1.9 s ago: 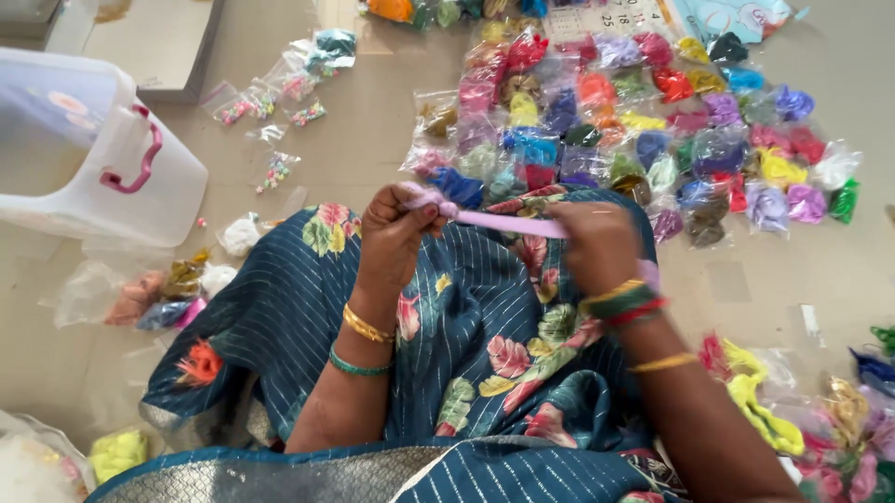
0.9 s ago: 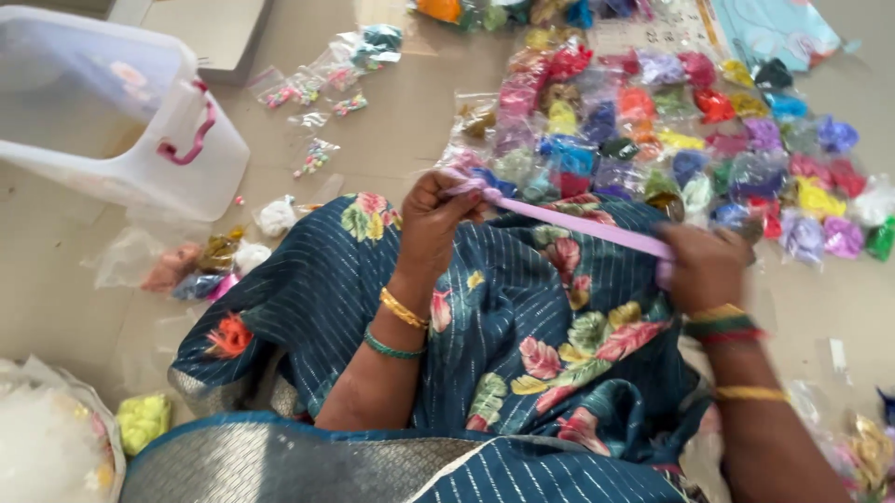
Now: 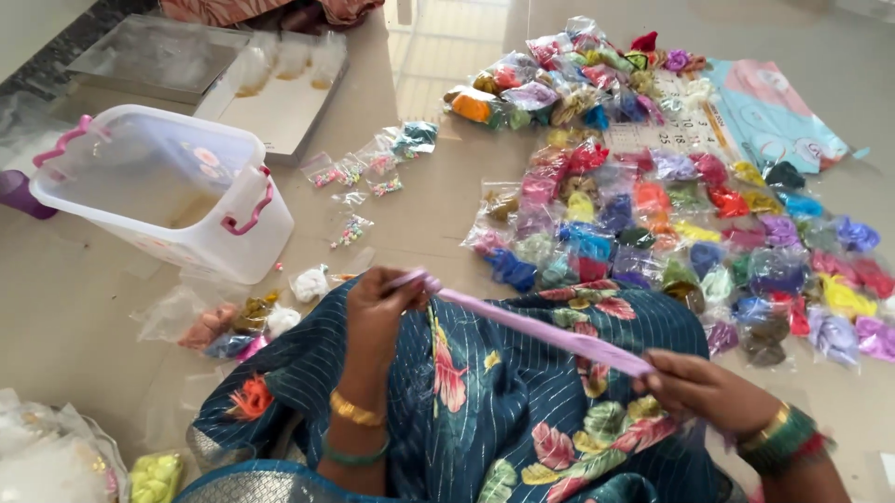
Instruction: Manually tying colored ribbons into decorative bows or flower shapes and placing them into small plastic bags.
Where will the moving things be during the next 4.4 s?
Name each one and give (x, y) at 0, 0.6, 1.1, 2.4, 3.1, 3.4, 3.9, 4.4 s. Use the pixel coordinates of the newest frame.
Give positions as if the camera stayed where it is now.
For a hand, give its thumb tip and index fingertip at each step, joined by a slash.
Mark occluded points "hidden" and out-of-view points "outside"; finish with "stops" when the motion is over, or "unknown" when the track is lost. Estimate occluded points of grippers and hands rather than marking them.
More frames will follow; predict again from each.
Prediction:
lilac ribbon skein: (534, 327) (544, 353) (542, 336) (536, 349) (545, 323) (546, 324) (540, 328) (545, 339)
left hand: (415, 279)/(413, 278) (361, 282)/(362, 250) (538, 293)/(554, 301) (558, 326)/(566, 336) (554, 317)/(543, 287) (557, 326)/(544, 295) (553, 324)/(548, 313) (555, 332)/(558, 332)
right hand: (654, 380)/(639, 382) (662, 368)/(639, 348) (581, 377)/(579, 373) (571, 334)/(570, 332) (575, 336)/(575, 326) (560, 336)/(563, 308) (561, 333)/(557, 315) (566, 334)/(556, 319)

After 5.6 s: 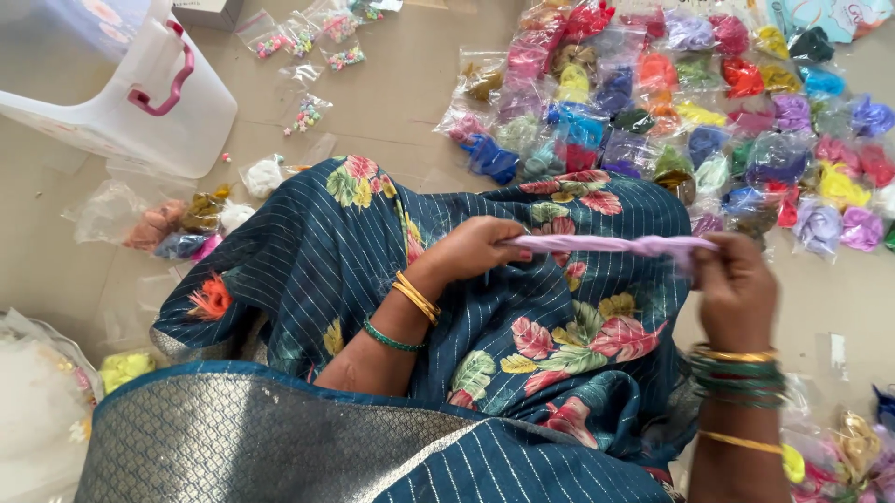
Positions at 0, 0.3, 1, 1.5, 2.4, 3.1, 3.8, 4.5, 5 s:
lilac ribbon skein: (587, 243) (601, 286) (575, 252) (558, 288) (551, 284) (556, 272) (564, 280) (572, 269) (567, 270)
left hand: (526, 257)/(524, 250) (586, 299)/(583, 287) (570, 223)/(594, 227) (573, 267)/(588, 284) (569, 290)/(570, 299) (567, 284)/(570, 259) (564, 269)/(565, 275) (570, 268)/(572, 259) (554, 240)/(553, 232)
right hand: (701, 249)/(696, 247) (608, 309)/(637, 228) (611, 313)/(612, 293) (604, 286)/(578, 266) (568, 294)/(562, 252) (577, 284)/(570, 267) (585, 280)/(596, 269) (586, 278)/(594, 264) (589, 303)/(577, 295)

